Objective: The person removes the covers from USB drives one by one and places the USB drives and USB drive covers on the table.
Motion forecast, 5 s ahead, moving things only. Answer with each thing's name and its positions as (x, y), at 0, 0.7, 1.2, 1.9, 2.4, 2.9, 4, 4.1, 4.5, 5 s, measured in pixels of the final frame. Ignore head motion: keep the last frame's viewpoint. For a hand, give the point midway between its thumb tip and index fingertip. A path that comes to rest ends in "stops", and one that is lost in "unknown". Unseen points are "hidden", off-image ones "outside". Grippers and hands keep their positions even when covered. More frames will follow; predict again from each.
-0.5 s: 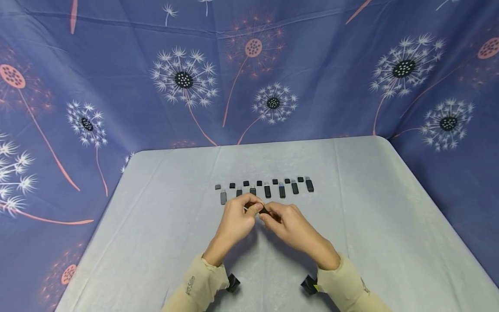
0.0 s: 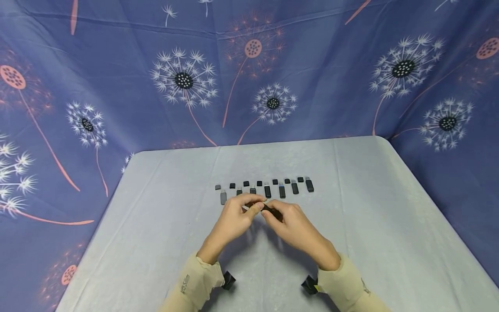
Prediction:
black USB drive: (269, 209) (267, 210) (269, 209) (269, 206) (266, 207) (274, 202) (259, 206) (257, 205) (249, 201) (239, 198)
black USB drive cover: (253, 204) (252, 204) (255, 203) (257, 200) hidden hidden (226, 195) (225, 194) (218, 192) (213, 190)
left hand: (270, 205) (267, 207) (265, 205) (269, 201) (267, 202) (241, 180) (230, 193) (228, 193) (221, 191) (216, 188)
right hand: (268, 216) (265, 216) (265, 213) (268, 212) (264, 211) (277, 209) (264, 209) (261, 207) (254, 203) (243, 199)

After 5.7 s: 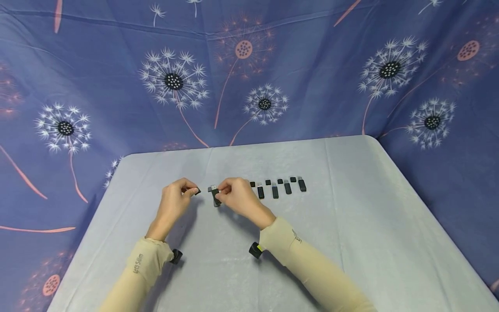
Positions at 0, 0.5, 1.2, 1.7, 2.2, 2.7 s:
black USB drive: (215, 197) (213, 196) (202, 199) (201, 202) stops
right hand: (220, 195) (215, 192) (206, 196) (207, 200) (206, 200) (211, 212)

